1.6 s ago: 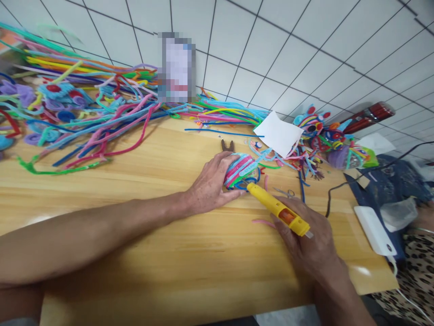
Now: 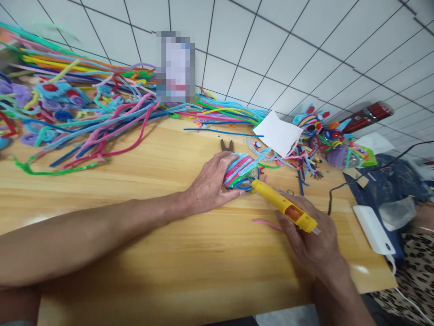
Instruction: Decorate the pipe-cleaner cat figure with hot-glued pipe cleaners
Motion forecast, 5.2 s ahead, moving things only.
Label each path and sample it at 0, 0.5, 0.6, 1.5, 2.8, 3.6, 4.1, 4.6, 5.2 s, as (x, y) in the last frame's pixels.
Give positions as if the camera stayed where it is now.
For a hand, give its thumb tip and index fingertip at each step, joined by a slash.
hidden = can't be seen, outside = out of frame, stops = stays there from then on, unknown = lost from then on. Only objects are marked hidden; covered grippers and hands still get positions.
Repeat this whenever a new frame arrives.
yellow hot glue gun: (285, 206) (281, 209) (283, 208) (284, 206) (292, 200) (295, 184) (292, 184) (293, 184) (296, 184)
right hand: (279, 212)/(274, 195) (276, 214)/(271, 196) (277, 213)/(273, 195) (279, 212)/(275, 198) (286, 206)/(281, 199) (289, 191)/(284, 202) (286, 190)/(280, 196) (288, 189)/(285, 198) (292, 190)/(286, 203)

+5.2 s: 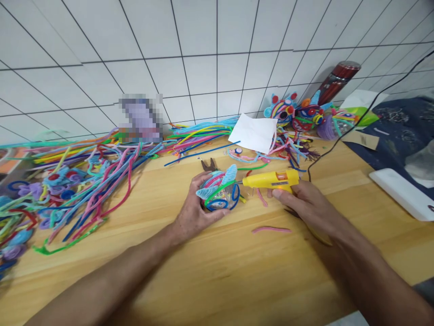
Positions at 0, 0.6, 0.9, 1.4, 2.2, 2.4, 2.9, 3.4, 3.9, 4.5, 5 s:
yellow hot glue gun: (275, 181) (274, 180) (274, 180) (274, 181) (274, 181) (274, 180) (275, 180) (288, 178) (378, 166) (352, 176) (352, 176)
left hand: (229, 212)/(212, 176) (229, 211)/(212, 176) (229, 211)/(212, 176) (229, 211)/(213, 176) (229, 211)/(212, 176) (229, 211)/(212, 176) (230, 211)/(213, 175) (230, 214)/(212, 175) (226, 207)/(210, 177) (222, 218)/(210, 184) (222, 218)/(210, 181)
right hand: (271, 190)/(274, 203) (270, 190)/(277, 205) (270, 190)/(284, 206) (269, 191)/(274, 203) (269, 192)/(274, 204) (270, 189)/(282, 205) (271, 189)/(285, 205) (278, 187)/(280, 201) (363, 166)/(357, 172) (365, 197)/(367, 190) (280, 225)/(280, 225)

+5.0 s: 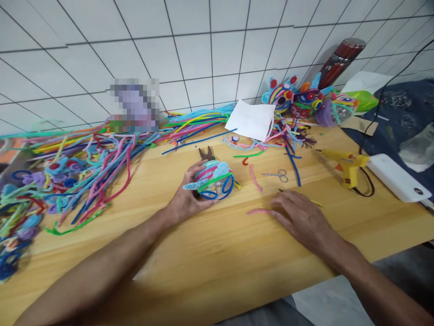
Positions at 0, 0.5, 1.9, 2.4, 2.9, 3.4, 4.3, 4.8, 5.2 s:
short pink pipe cleaner: (262, 211) (250, 191) (212, 182) (215, 181) (218, 181) (218, 181) stops
left hand: (218, 202)/(205, 168) (226, 195)/(214, 162) (208, 187)/(213, 163) (211, 189)/(213, 165) (209, 190)/(211, 165) (208, 189)/(211, 164) (210, 191)/(213, 166) (211, 193)/(213, 166) (215, 187)/(211, 166)
right hand: (272, 207)/(272, 208) (268, 190)/(263, 188) (230, 176)/(227, 178) (235, 172)/(230, 173) (234, 171)/(230, 174) (235, 172)/(229, 175) (225, 178)/(228, 178) stops

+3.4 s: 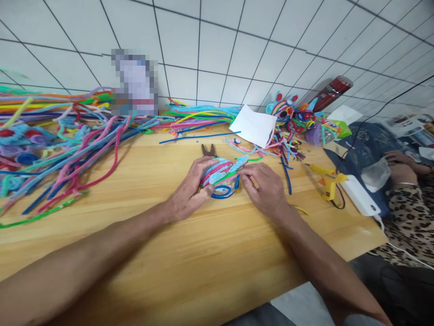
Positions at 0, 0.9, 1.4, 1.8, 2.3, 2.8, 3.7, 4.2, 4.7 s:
left hand: (215, 187)/(221, 162) (217, 190)/(223, 164) (218, 191)/(223, 164) (222, 186)/(219, 164) (216, 180)/(215, 161) (210, 178)/(208, 161) (207, 179)/(205, 160) (208, 179)/(207, 160) (206, 184)/(215, 157)
right hand: (243, 174)/(237, 176) (233, 178)/(235, 178) (233, 178)/(236, 180) (234, 181)/(235, 181) (241, 180)/(233, 175) (247, 179)/(245, 171) (242, 183)/(243, 170) (239, 186)/(234, 174) (237, 184)/(232, 172)

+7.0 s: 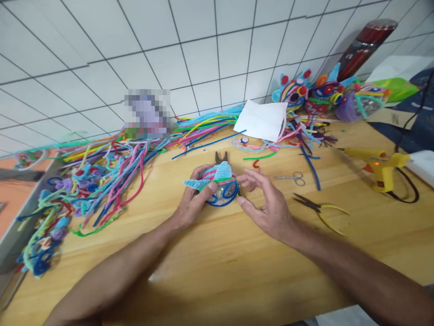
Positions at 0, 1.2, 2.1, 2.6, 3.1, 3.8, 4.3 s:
left hand: (215, 183)/(213, 168) (212, 184)/(212, 169) (212, 184)/(213, 168) (207, 192)/(213, 167) (209, 192)/(215, 164) (215, 191)/(220, 166) (214, 184)/(218, 166)
right hand: (239, 196)/(242, 170) (236, 198)/(234, 177) (236, 201)/(229, 178) (235, 199)/(223, 179) (235, 195)/(223, 177) (232, 198)/(221, 178) (232, 196)/(231, 174)

